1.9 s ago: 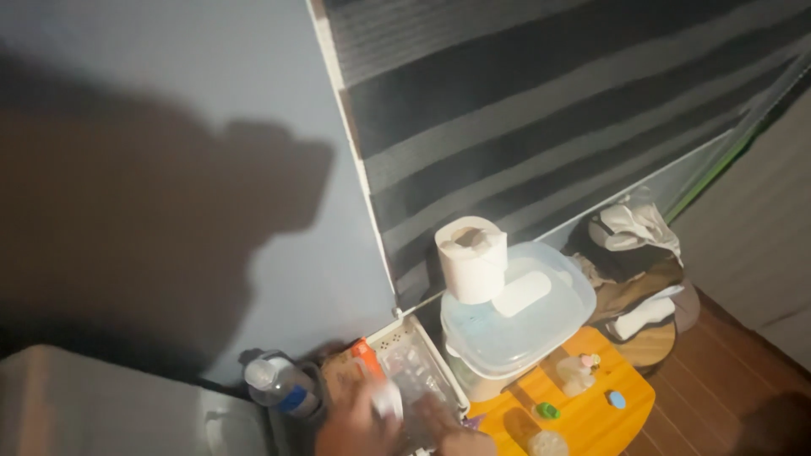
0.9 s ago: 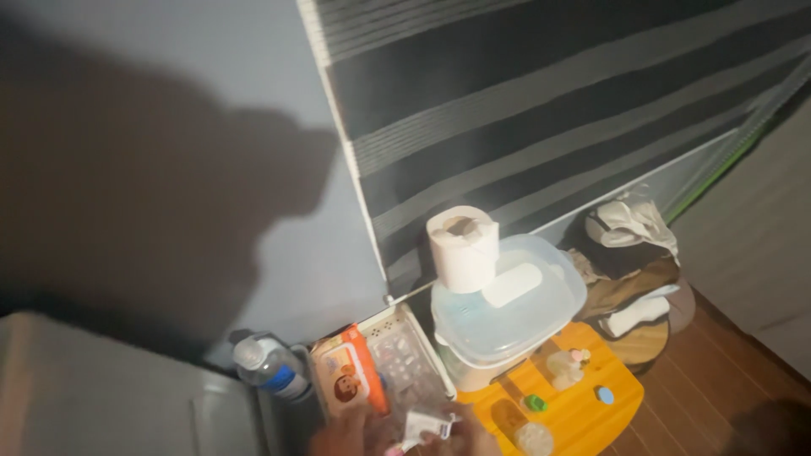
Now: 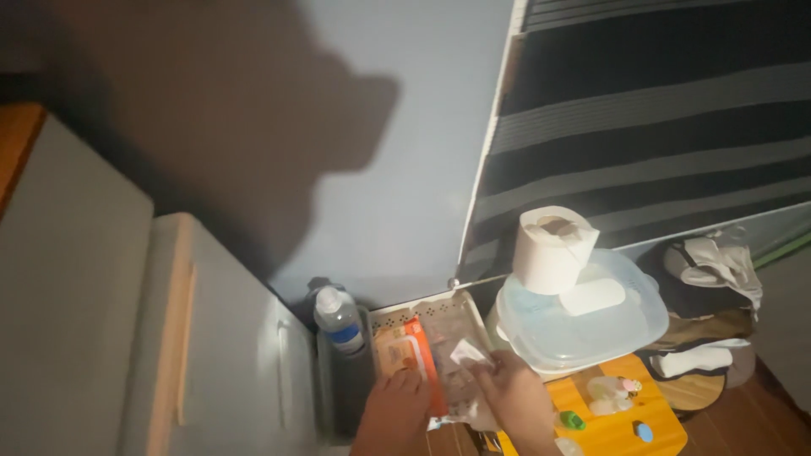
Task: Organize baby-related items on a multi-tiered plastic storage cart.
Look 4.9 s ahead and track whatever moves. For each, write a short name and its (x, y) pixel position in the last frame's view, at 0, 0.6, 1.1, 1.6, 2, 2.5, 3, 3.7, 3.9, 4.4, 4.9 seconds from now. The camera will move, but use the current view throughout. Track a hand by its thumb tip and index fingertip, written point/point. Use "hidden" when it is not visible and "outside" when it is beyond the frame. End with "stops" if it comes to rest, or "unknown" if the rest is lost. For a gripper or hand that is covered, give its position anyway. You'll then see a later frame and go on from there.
orange baby wipes pack: (408, 365) (414, 362) (416, 357) (425, 370) (432, 370) (422, 364) (438, 403) stops
clear plastic box with barcode label: (459, 355) (463, 356) (466, 359) (491, 375) stops
round clear cotton bud tub: (566, 448) (566, 448) (566, 448) (566, 448) (566, 448) outside outside outside outside (519, 396) (506, 409)
left hand: (424, 416)/(423, 396) (429, 406)/(423, 367) (426, 404)/(420, 362) (416, 397)/(420, 369) (413, 392)/(417, 369) (394, 402)/(407, 364) outside/(475, 441) outside/(561, 451) outside outside/(554, 402) outside/(534, 426)
right hand: (472, 366)/(494, 355) (477, 380)/(493, 380) (485, 377)/(503, 388) outside outside outside outside/(520, 447) outside outside outside outside

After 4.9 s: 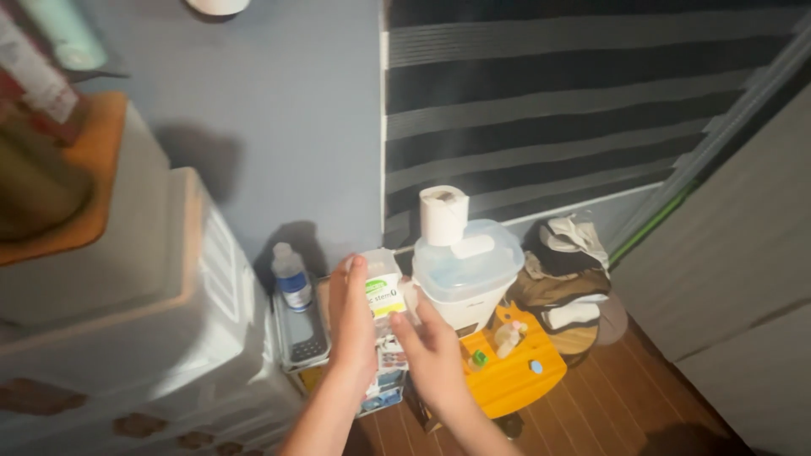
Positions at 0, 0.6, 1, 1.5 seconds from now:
round clear cotton bud tub: (380, 291) (357, 335) (319, 337) (316, 348)
white wet wipe: (411, 304) (376, 365) (445, 365) (521, 416)
left hand: (355, 263)/(367, 259) (326, 314)/(315, 296) (323, 324)/(300, 295) (332, 356)/(313, 332)
right hand: (396, 315)/(399, 283) (374, 325)/(365, 332) (442, 378)/(436, 361) (515, 407)/(509, 411)

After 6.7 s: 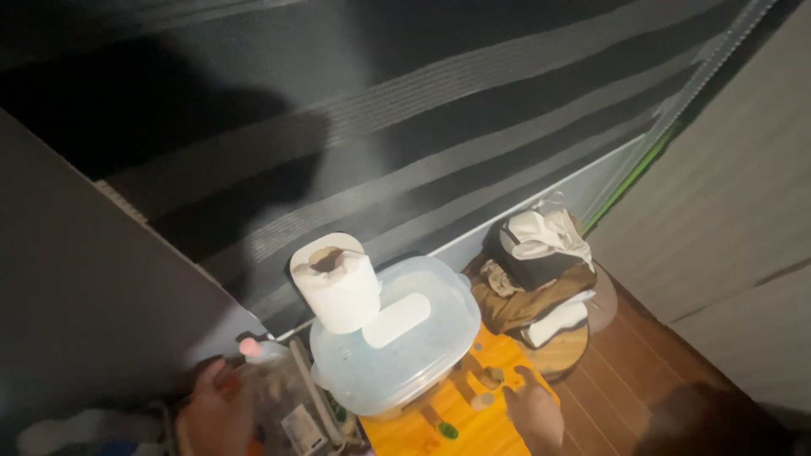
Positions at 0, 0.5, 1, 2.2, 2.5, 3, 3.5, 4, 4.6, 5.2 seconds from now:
white wet wipe: hidden hidden (478, 387) outside outside outside outside outside outside outside
dark green bottle with yellow cap: (490, 376) (500, 375) (431, 409) outside outside outside outside outside outside outside
right hand: (510, 387)/(523, 370) (518, 370)/(524, 367) (451, 398)/(437, 378) outside outside outside outside outside outside outside

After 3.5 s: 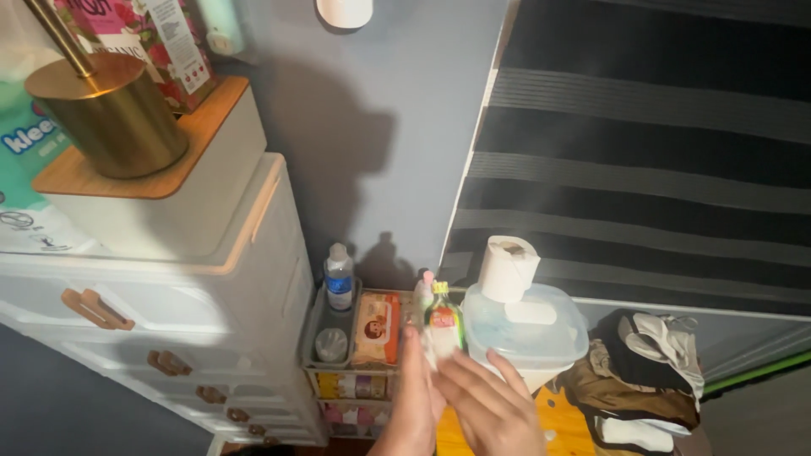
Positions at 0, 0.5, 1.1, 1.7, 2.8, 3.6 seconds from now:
white wet wipe: (438, 346) (452, 319) (438, 329) (462, 336) (521, 415) outside
dark green bottle with yellow cap: (442, 324) (428, 305) (411, 316) (429, 329) (368, 263) hidden
left hand: (402, 329)/(438, 310) (426, 320)/(424, 308) (394, 296)/(407, 295) (412, 287)/(428, 295) (382, 262)/(372, 249) (337, 319)/(338, 315)
right hand: (455, 394)/(445, 372) (448, 326)/(441, 300) (421, 322)/(412, 321) (447, 329)/(446, 326) (520, 413)/(505, 406) outside

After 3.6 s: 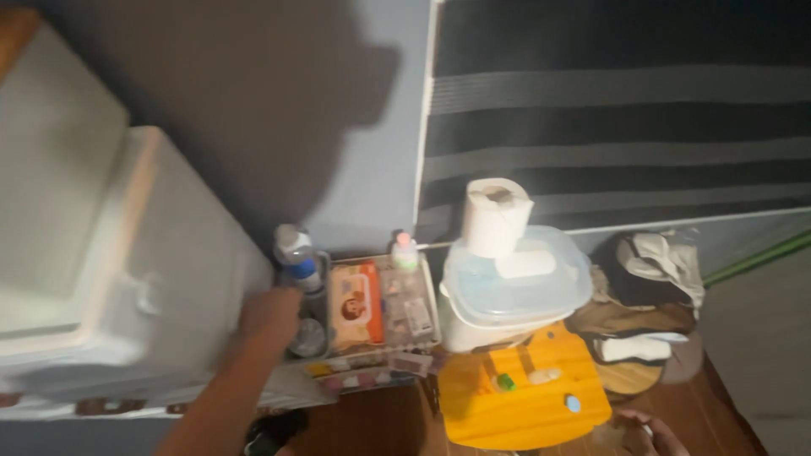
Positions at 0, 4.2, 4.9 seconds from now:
white wet wipe: (644, 433) (429, 408) hidden
small clear spray bottle: (544, 376) (544, 376) (513, 430)
left hand: (291, 314)/(292, 309) (423, 411)/(419, 395) (357, 442)/(359, 441)
right hand: (641, 414)/(621, 411) (515, 415)/(518, 402) (542, 423)/(543, 423)

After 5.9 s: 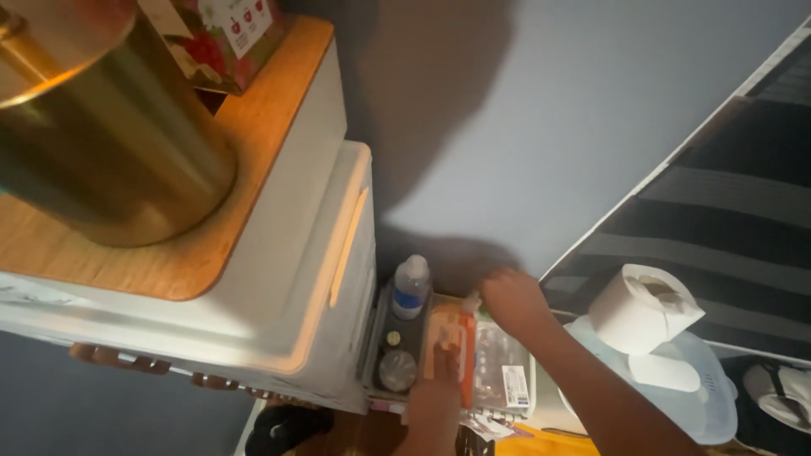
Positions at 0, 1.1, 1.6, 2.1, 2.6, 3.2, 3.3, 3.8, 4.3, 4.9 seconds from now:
clear bottle with pink cap: hidden hidden (522, 309) (525, 308) (514, 299) (477, 296) (476, 295) (477, 290) (474, 299) (478, 288)
small clear spray bottle: (471, 303) (474, 300) (487, 298) (490, 294) hidden hidden hidden (458, 286) stops
left hand: (448, 379)/(443, 346) (436, 388)/(440, 351) (463, 380)/(459, 368) (483, 311)/(488, 281) (457, 291)/(459, 291) (453, 291)/(456, 293) (453, 289)/(456, 292) (463, 338)/(465, 329) (456, 388)/(461, 352) (465, 396)/(460, 365)
right hand: (488, 300)/(487, 297) (485, 298)/(486, 294) (540, 306)/(536, 297) (551, 322)/(549, 308) (530, 296)/(529, 289) (488, 293)/(481, 281) (488, 290)/(479, 278) (486, 285)/(484, 279) (486, 293)/(487, 293) (509, 297)/(503, 281)

